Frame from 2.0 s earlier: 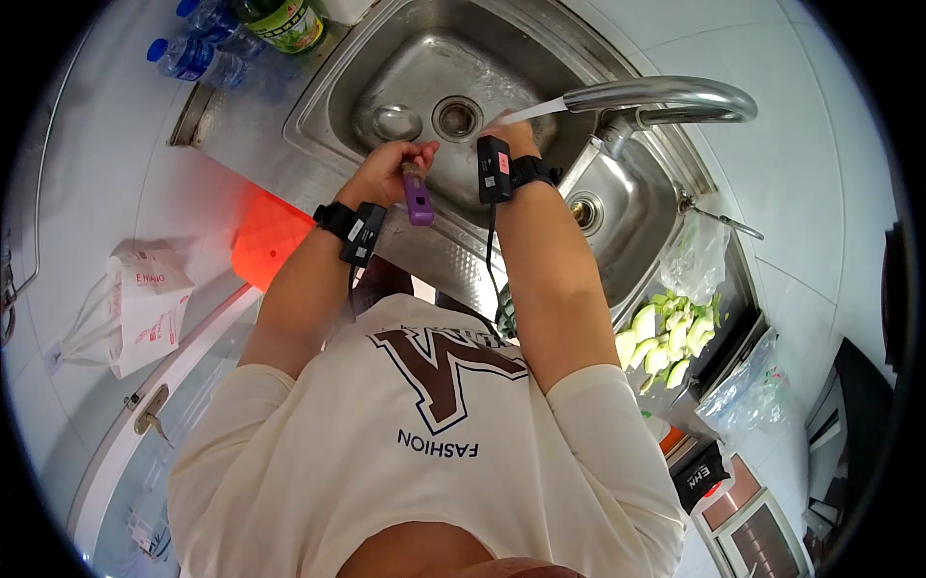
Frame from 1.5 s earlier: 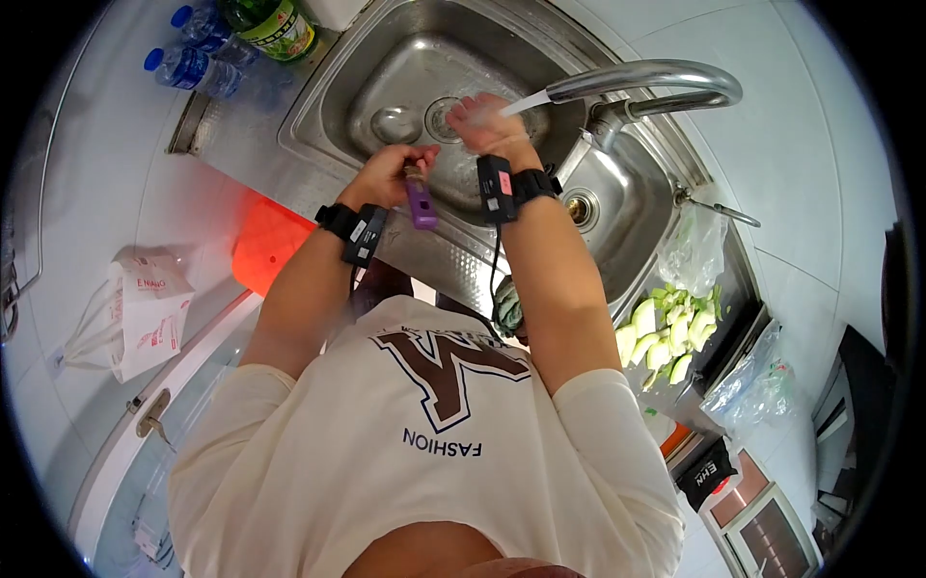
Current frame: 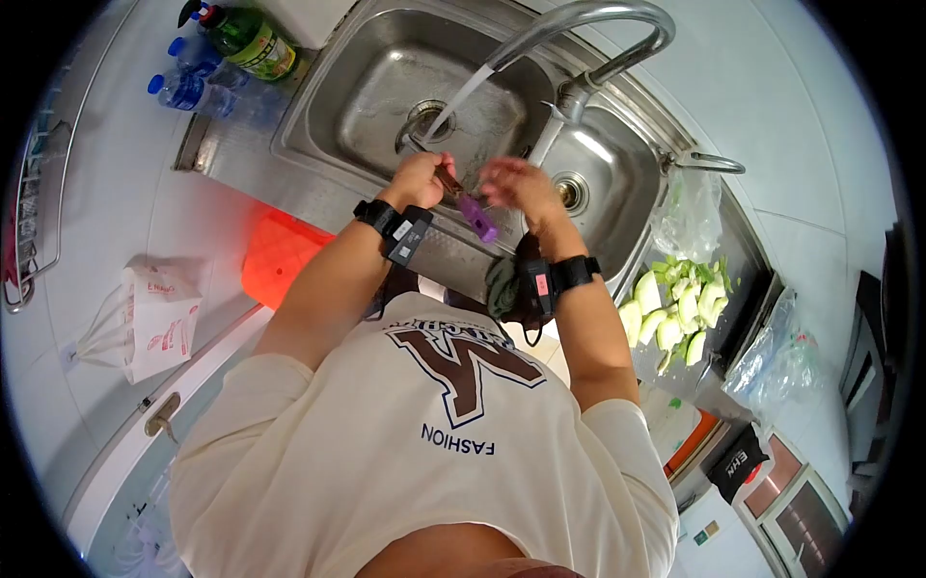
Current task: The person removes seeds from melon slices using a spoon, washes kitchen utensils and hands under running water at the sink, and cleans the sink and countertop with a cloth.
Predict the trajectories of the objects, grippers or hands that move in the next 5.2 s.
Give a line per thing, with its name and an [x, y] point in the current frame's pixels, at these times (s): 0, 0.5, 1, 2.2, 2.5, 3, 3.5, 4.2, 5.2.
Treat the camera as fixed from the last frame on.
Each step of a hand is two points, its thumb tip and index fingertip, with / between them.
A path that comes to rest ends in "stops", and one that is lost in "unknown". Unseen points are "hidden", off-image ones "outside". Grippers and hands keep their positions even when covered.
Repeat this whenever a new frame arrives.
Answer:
steel ladle with purple handle: [446, 179] [441, 178] [444, 169] [472, 171] [468, 172] [480, 153] [468, 117] [455, 84] [485, 153]
left hand: [439, 158]/[443, 155] [442, 160]/[443, 155] [448, 151]/[450, 148] [475, 130]/[479, 133] [457, 115]/[470, 118] [476, 114]/[479, 113] [460, 101]/[469, 110] [424, 92]/[448, 98] [437, 99]/[443, 102]
right hand: [499, 170]/[495, 161] [542, 106]/[543, 105] [545, 100]/[544, 99] [474, 173]/[473, 173] [474, 183]/[463, 184] [479, 177]/[473, 152] [468, 100]/[458, 113] [448, 73]/[443, 81] [527, 209]/[504, 180]

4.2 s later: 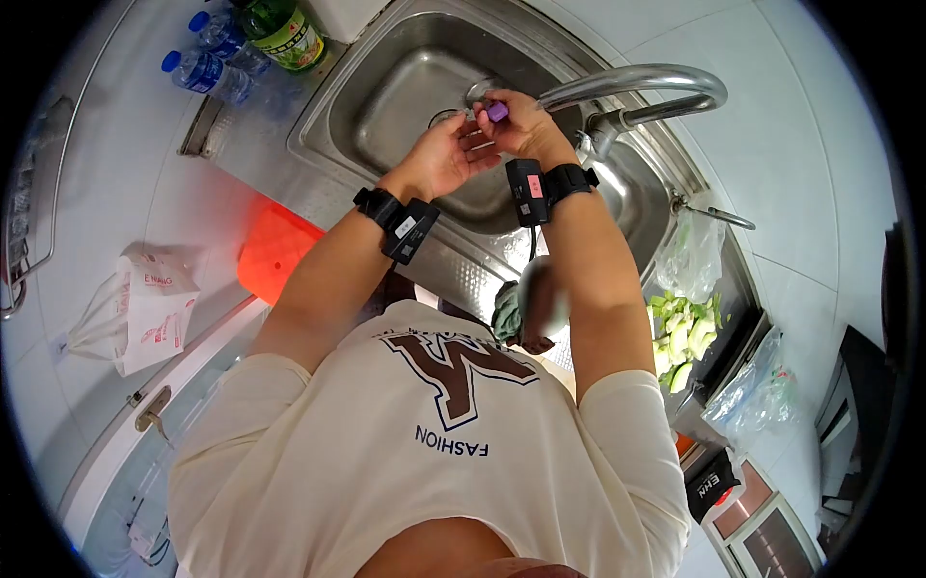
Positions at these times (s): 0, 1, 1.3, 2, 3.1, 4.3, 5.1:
steel ladle with purple handle: [492, 105] [520, 189] [540, 205] [550, 210] [607, 273] [618, 285] [628, 278]
brown and green cleaning cloths: [527, 308] [527, 308] [527, 308] [527, 308] [527, 308] [292, 165] [351, 160]
left hand: [461, 111]/[485, 121] [470, 118]/[475, 121] [467, 103]/[465, 97] [488, 56]/[490, 31] [536, 287]/[542, 261] [295, 196]/[290, 162] [346, 180]/[346, 147]
right hand: [487, 93]/[480, 101] [554, 251]/[533, 216] [556, 271]/[549, 237] [528, 278]/[543, 246] [579, 334]/[596, 304] [576, 336]/[595, 313] [571, 305]/[597, 292]

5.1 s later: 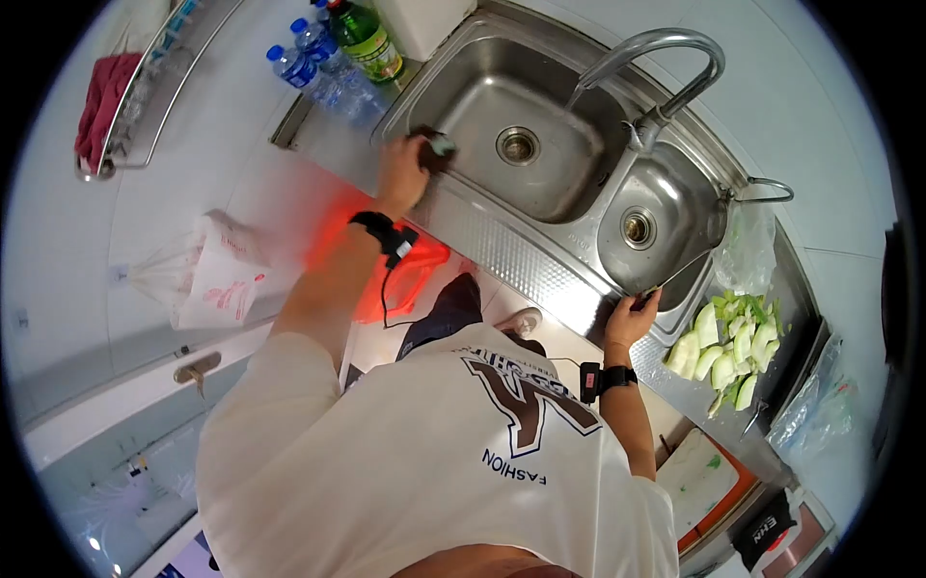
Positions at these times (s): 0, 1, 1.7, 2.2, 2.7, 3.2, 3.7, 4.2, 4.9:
steel ladle with purple handle: [686, 264] [683, 254] [683, 253] [683, 250] [683, 251] [680, 250] [673, 251] [672, 259] [594, 228]
brown and green cleaning cloths: [430, 149] [497, 51] [484, 63] [559, 49] [593, 67] [475, 38] [442, 171] [600, 228] [385, 140]
left hand: [424, 166]/[426, 138] [516, 63]/[532, 58] [485, 64]/[497, 61] [557, 59]/[567, 40] [566, 63]/[590, 58] [454, 53]/[459, 42] [427, 183]/[441, 159] [587, 256]/[603, 244] [368, 140]/[355, 110]
right hand: [634, 296]/[658, 283] [630, 288]/[661, 275] [630, 290]/[663, 274] [631, 288]/[663, 271] [630, 290]/[661, 273] [631, 293]/[662, 275] [627, 304]/[654, 281] [636, 315]/[652, 289] [617, 259]/[601, 251]

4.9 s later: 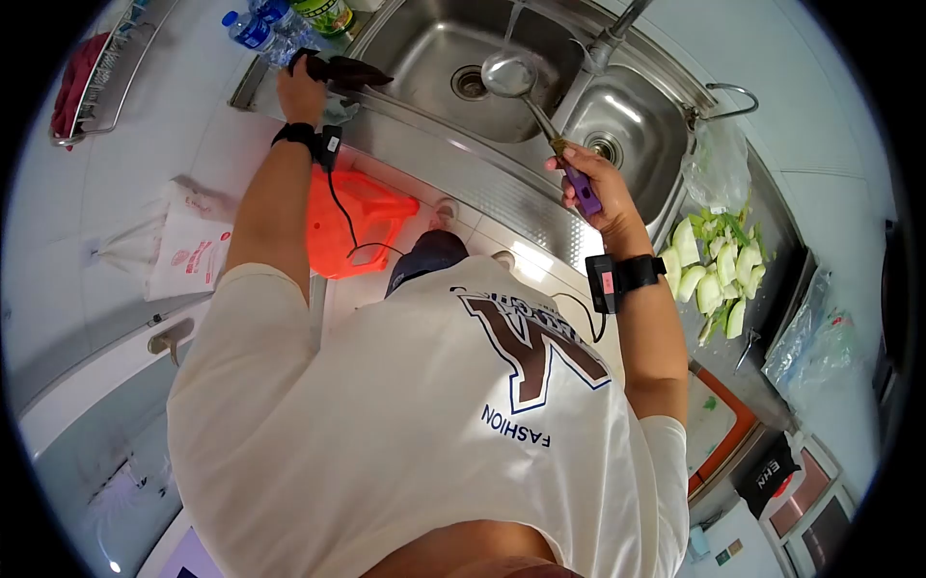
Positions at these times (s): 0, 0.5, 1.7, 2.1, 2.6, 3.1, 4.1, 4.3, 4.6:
steel ladle with purple handle: [544, 124] [511, 75] [510, 32] [519, 39] [505, 42] [499, 32] [473, 32] stops
brown and green cleaning cloths: [336, 79] [355, 99] [331, 57] stops
left hand: [319, 80]/[306, 56] [338, 126]/[338, 96] [317, 73]/[325, 54] [422, 40]/[425, 26] [526, 43]/[526, 53] [526, 41]/[531, 42] [502, 28]/[513, 26] [494, 29]/[508, 27] [490, 29]/[502, 30]
right hand: [571, 150]/[555, 148] [527, 83]/[521, 84] [522, 32]/[508, 37] [514, 23]/[513, 26] [504, 50]/[498, 54] [517, 43]/[523, 38] outside/[505, 12] outside/[507, 10] [560, 28]/[557, 26]

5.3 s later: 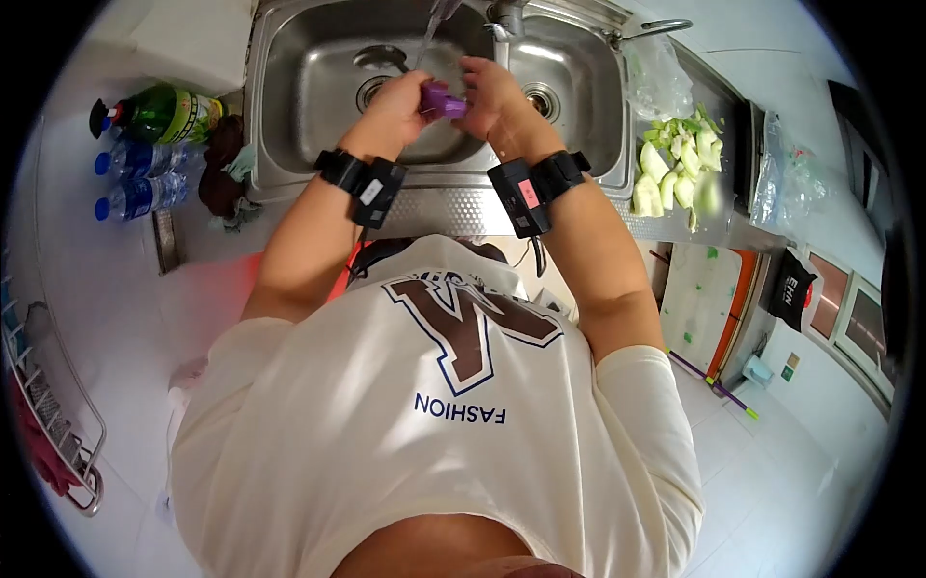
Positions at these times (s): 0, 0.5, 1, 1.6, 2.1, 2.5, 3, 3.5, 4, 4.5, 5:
steel ladle with purple handle: [412, 84] [394, 91] [395, 96] [407, 84] [395, 78] [373, 99] [382, 87] [412, 57] [380, 85] [373, 95] [367, 113]
chrome faucet lever handle: [499, 30] [499, 30] [499, 30] [499, 30] [499, 30] [499, 30] [499, 30] [489, 14] [507, 25] stops
left hand: [427, 74]/[437, 79] [405, 89]/[411, 92] [419, 98]/[410, 89] [465, 95]/[428, 73] [449, 113]/[408, 69] [403, 124]/[379, 100] [406, 119]/[379, 96] [409, 38]/[409, 43] [384, 85]/[386, 86] [375, 125]/[372, 129] [360, 136]/[359, 139]
right hand: [468, 57]/[461, 70] [437, 29]/[431, 42] [379, 79]/[384, 74] [389, 62]/[388, 86] [380, 43]/[375, 66] [400, 24]/[394, 33] [420, 23]/[415, 26] [469, 26]/[467, 23] [490, 23]/[480, 14] [566, 91]/[543, 86] [841, 172]/[837, 129]

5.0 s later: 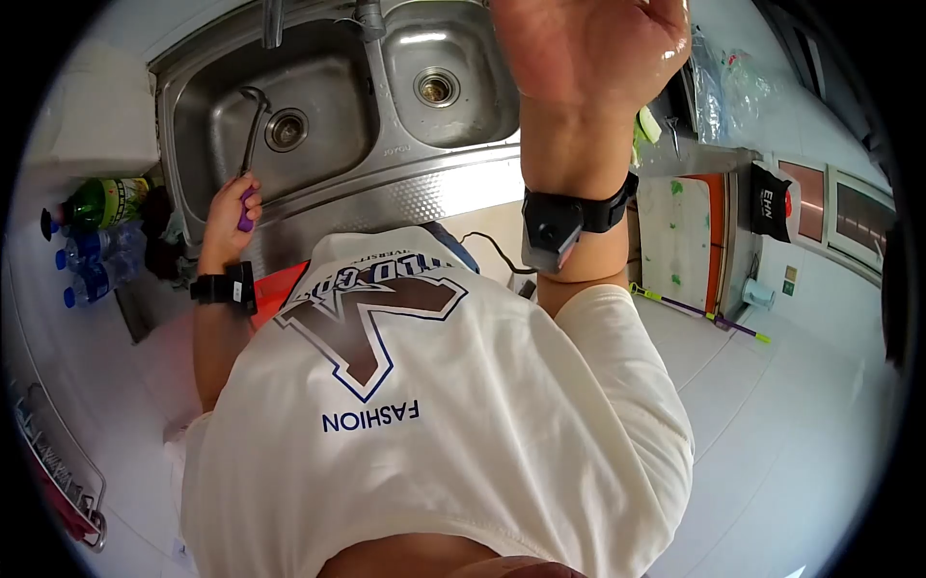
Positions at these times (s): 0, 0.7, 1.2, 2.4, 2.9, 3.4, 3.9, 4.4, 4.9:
steel ladle with purple handle: [249, 152] [242, 162] [244, 171] [390, 187] [554, 188] [662, 249] [691, 258] [713, 234] [721, 244]
left hand: [248, 174]/[250, 177] [238, 183]/[244, 186] [244, 198]/[257, 203] [385, 187]/[392, 204] [545, 217]/[532, 227] [645, 254]/[637, 253] [677, 266]/[682, 251] [717, 192]/[727, 191] [689, 167]/[690, 149]
right hand: outside [430, 99]/[429, 101] [478, 166]/[470, 163] [594, 278]/[588, 271] [608, 286]/[603, 279] [651, 281]/[642, 266] [683, 262]/[679, 253] [706, 267]/[712, 253] [712, 257]/[711, 251]

